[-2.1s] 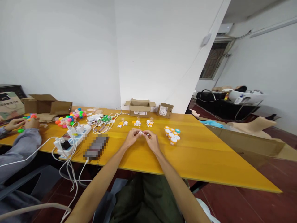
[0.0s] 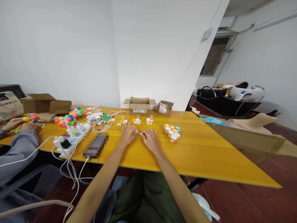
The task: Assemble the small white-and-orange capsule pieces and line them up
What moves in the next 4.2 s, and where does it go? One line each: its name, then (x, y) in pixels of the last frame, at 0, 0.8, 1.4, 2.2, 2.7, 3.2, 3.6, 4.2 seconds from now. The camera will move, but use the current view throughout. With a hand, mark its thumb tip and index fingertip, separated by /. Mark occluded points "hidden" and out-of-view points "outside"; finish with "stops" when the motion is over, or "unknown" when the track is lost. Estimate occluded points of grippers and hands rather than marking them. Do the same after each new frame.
orange capsule piece: hidden hidden (148, 133) (142, 135) stops
left hand: (136, 133)/(138, 131) (133, 131)/(135, 123) (136, 133)/(135, 124) (139, 133)/(141, 129) (141, 137)/(143, 134) stops
right hand: (141, 133)/(140, 136) (138, 137)/(135, 135) (147, 134)/(145, 130) (141, 137)/(139, 131) (142, 139)/(139, 131) stops

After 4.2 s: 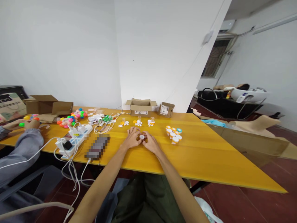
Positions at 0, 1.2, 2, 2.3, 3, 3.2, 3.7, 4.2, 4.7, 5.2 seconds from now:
right hand: (143, 142)/(140, 133) (142, 141)/(140, 133) (142, 135)/(141, 132) (144, 134)/(143, 132) (143, 136)/(141, 133) (142, 138)/(139, 134) stops

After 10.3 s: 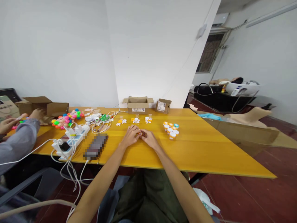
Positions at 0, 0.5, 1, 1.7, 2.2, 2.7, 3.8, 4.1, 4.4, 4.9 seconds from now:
right hand: (140, 137)/(136, 133) (140, 137)/(138, 137) (141, 138)/(138, 137) (141, 137)/(137, 136) (141, 134)/(139, 132) (142, 134)/(140, 130) (141, 137)/(136, 133) (141, 137)/(136, 134) (141, 136)/(137, 132) (142, 133)/(141, 129)

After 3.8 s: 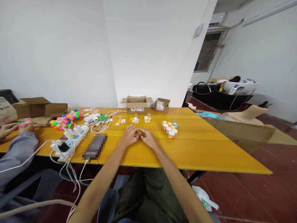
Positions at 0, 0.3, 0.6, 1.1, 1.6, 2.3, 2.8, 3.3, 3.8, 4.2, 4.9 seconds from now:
orange capsule piece: (140, 133) (140, 132) (140, 132) (143, 130) (143, 130) (141, 131) (141, 130) (139, 134) (138, 135) (136, 135) (133, 138)
left hand: (137, 134)/(138, 135) (138, 133)/(138, 135) (137, 134)/(138, 135) (138, 133)/(140, 135) (137, 133)/(139, 136) (138, 132)/(141, 130) (138, 133)/(141, 130) (131, 129)/(134, 127) (130, 128)/(132, 126) (127, 127)/(129, 125) (130, 126)/(131, 125)
right hand: (140, 136)/(135, 133) (141, 136)/(135, 133) (140, 136)/(136, 132) (141, 132)/(140, 129) (141, 133)/(140, 129) (139, 133)/(137, 130) (138, 133)/(137, 129) (137, 138)/(135, 133) (137, 138)/(135, 135) (134, 138)/(132, 134) (134, 138)/(131, 137)

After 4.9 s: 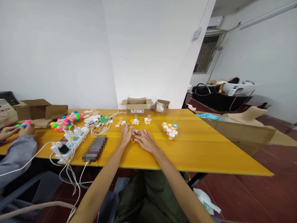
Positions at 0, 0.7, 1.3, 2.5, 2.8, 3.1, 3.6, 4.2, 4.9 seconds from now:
cluster of white-and-orange capsules: (170, 130) (170, 130) (179, 132) (180, 135) stops
left hand: (130, 128)/(131, 126) (141, 136)/(140, 130) (139, 131)/(135, 124) (121, 121)/(124, 123) (120, 122)/(123, 124) (121, 122)/(124, 125) (123, 123)/(125, 126) (124, 123)/(126, 127) (129, 124)/(130, 129)
right hand: (134, 139)/(131, 139) (153, 125)/(155, 123) (166, 130)/(166, 128) (127, 132)/(127, 129) (127, 137)/(127, 132) (129, 136)/(129, 135) (137, 134)/(136, 135) (156, 126)/(154, 124) (155, 117)/(154, 118)

